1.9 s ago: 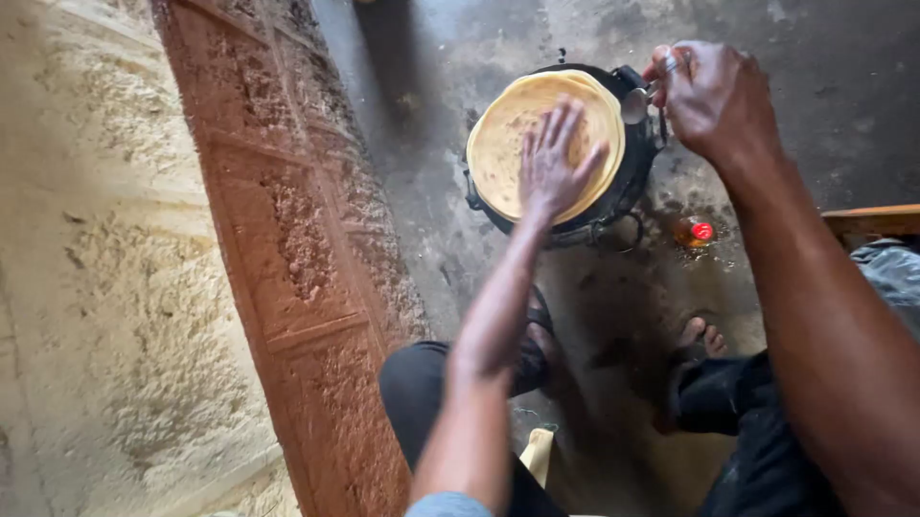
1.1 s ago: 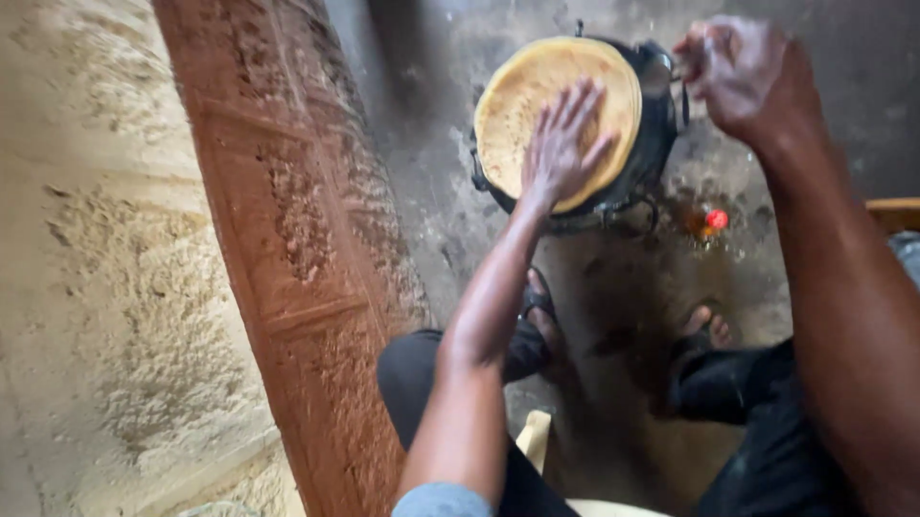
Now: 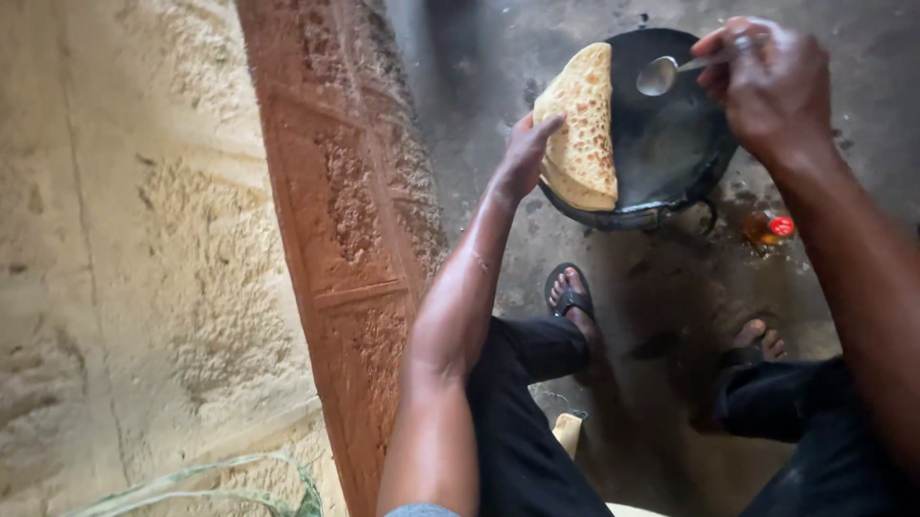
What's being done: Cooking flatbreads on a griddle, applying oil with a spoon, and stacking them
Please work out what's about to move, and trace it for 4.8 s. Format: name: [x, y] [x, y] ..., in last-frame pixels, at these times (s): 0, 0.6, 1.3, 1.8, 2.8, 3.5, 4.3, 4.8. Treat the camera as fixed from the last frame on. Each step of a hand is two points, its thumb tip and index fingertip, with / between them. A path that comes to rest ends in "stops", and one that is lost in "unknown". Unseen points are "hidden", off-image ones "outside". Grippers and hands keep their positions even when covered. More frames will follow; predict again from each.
stack of browned flatbreads: [578, 126] [623, 115] [614, 81] outside outside outside outside outside
metal spoon: [690, 65] [756, 67] outside hidden outside outside hidden hidden
left hand: [564, 116]/[568, 109] [643, 91]/[626, 80] [648, 92]/[644, 63] outside outside outside outside outside
right hand: [736, 21]/[699, 54] [809, 12]/[766, 55] [559, 130]/[580, 140] outside outside outside outside outside

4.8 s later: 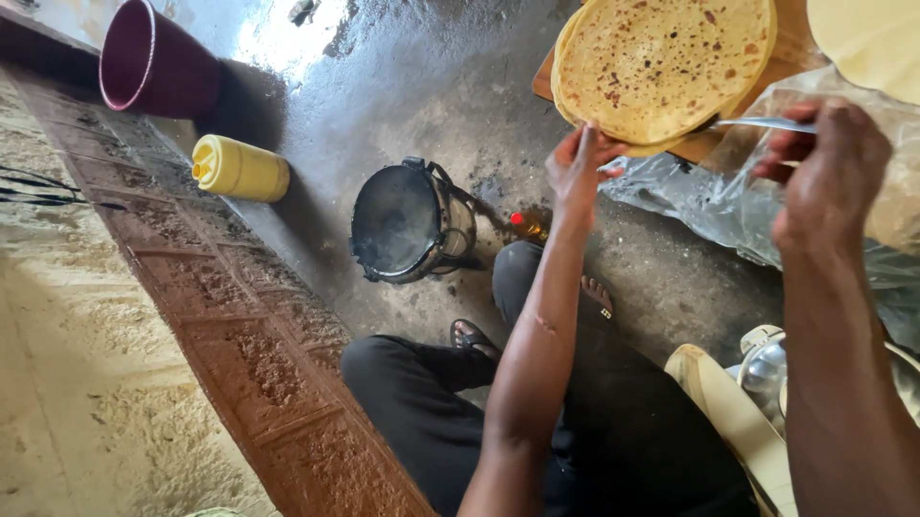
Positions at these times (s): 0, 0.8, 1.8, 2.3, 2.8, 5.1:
stack of browned flatbreads: [663, 65] [656, 68] [645, 60] stops
metal spoon: [747, 122] [752, 116] [719, 123] [719, 123] hidden hidden
pale round of rolled dough: [868, 43] [868, 43] [868, 43] [794, 95] [737, 134] [387, 219]
left hand: [593, 125]/[602, 124] [569, 83]/[551, 67] [575, 102]/[550, 77] [651, 85]/[654, 58] [770, 157]/[780, 146] [397, 208]/[373, 194]

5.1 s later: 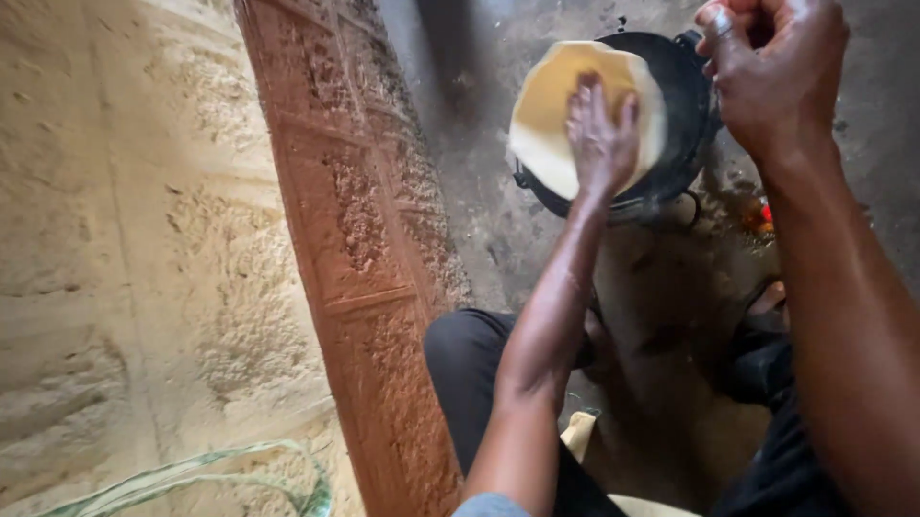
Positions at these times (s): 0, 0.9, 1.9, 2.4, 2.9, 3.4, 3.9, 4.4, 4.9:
pale round of rolled dough: [586, 121] [602, 122] [608, 125] [608, 118] [591, 139] stops
left hand: [610, 112]/[590, 73] [623, 148]/[594, 94] [622, 192]/[582, 117] [612, 193]/[582, 110] [658, 167]/[626, 95] outside outside outside outside
right hand: [705, 8]/[704, 23] [627, 97]/[633, 65] [627, 164]/[632, 74] [623, 141]/[634, 69] [644, 138]/[670, 59] outside unknown

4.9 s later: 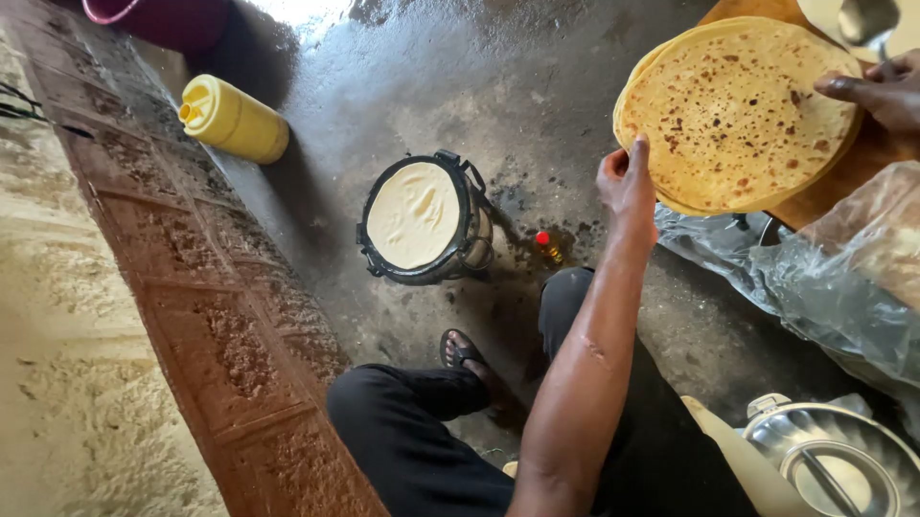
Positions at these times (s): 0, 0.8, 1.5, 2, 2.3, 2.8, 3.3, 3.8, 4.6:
stack of browned flatbreads: [737, 116] [548, 149] [430, 196] [425, 199] [423, 198] [408, 191] [405, 200] [409, 206] [386, 221]
metal spoon: [877, 40] hidden hidden [443, 150] [454, 140] [420, 121] [433, 118] [440, 135] [422, 146]
pale round of rolled dough: [413, 215] [413, 215] hidden hidden hidden hidden hidden hidden [397, 205]
left hand: [638, 139]/[633, 150] [501, 166]/[498, 163] [393, 210]/[383, 206] [386, 212]/[375, 207] [377, 208]/[364, 197] [434, 194]/[422, 175] [439, 186]/[413, 168] [428, 185]/[410, 176] [387, 200]/[389, 207]

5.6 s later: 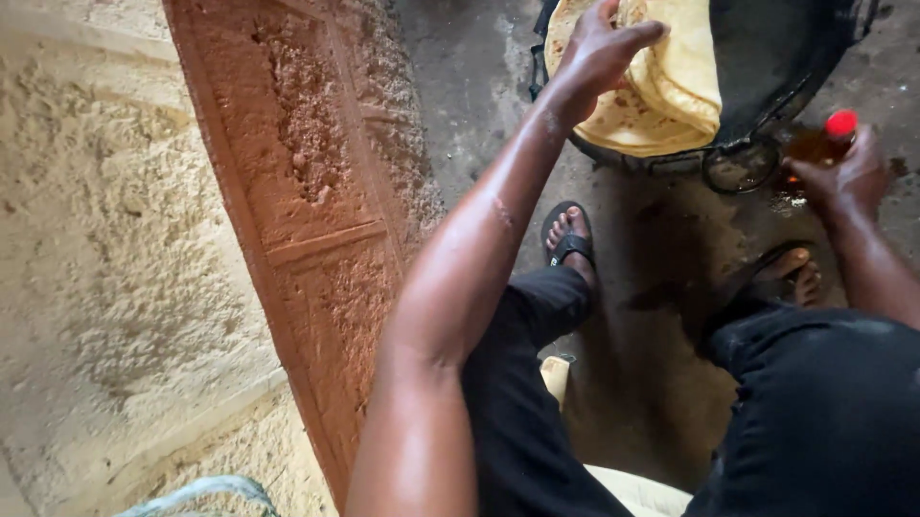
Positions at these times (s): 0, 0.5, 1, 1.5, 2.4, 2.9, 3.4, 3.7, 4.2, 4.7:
stack of browned flatbreads: [630, 72] [640, 48] [663, 13] [654, 20] [664, 34] [664, 23] [659, 2] [677, 3] [639, 34] [669, 13]
pale round of rolled dough: [690, 57] [705, 27] outside outside hidden hidden hidden hidden hidden hidden
oil bottle with red cap: [819, 146] outside outside outside [902, 124] [824, 174] [816, 176] stops
left hand: [661, 23]/[634, 1] [682, 0]/outside outside outside [744, 0]/outside [738, 14]/outside outside [752, 32]/outside outside outside
right hand: [783, 157]/[836, 136] [912, 12]/outside outside [879, 5]/outside [844, 155]/outside [812, 196]/[834, 150] [914, 166]/outside outside/[910, 43] outside [585, 22]/outside

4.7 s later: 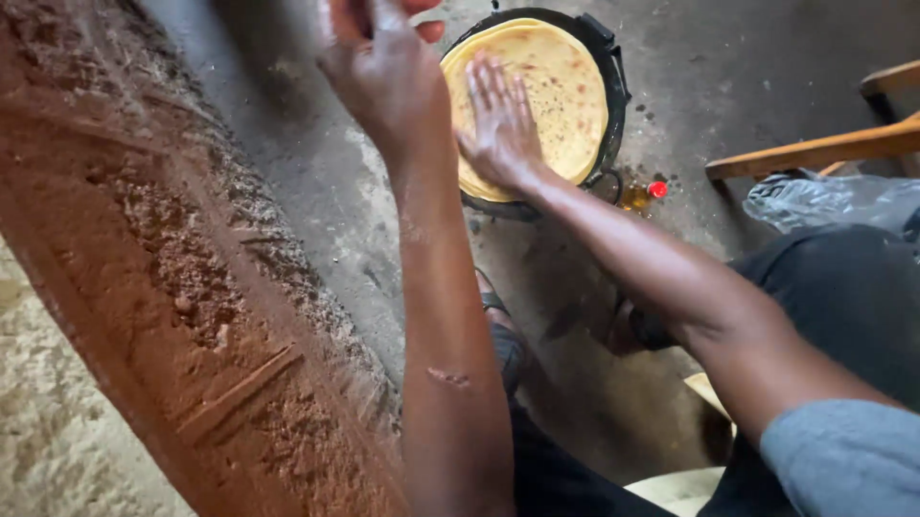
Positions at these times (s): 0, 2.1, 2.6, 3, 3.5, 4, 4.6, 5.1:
stack of browned flatbreads: [523, 111] [540, 111] [544, 110] [525, 116] [546, 104] [538, 97] [526, 115] [538, 100]
metal spoon: hidden hidden hidden hidden hidden hidden [466, 7] [638, 74]
right hand: [458, 125]/[471, 68] [472, 119]/[475, 67] [469, 121]/[465, 76] [457, 121]/[467, 68] [472, 101]/[474, 53] [458, 134]/[440, 70] [501, 131]/[480, 88] [636, 41]/[600, 47]

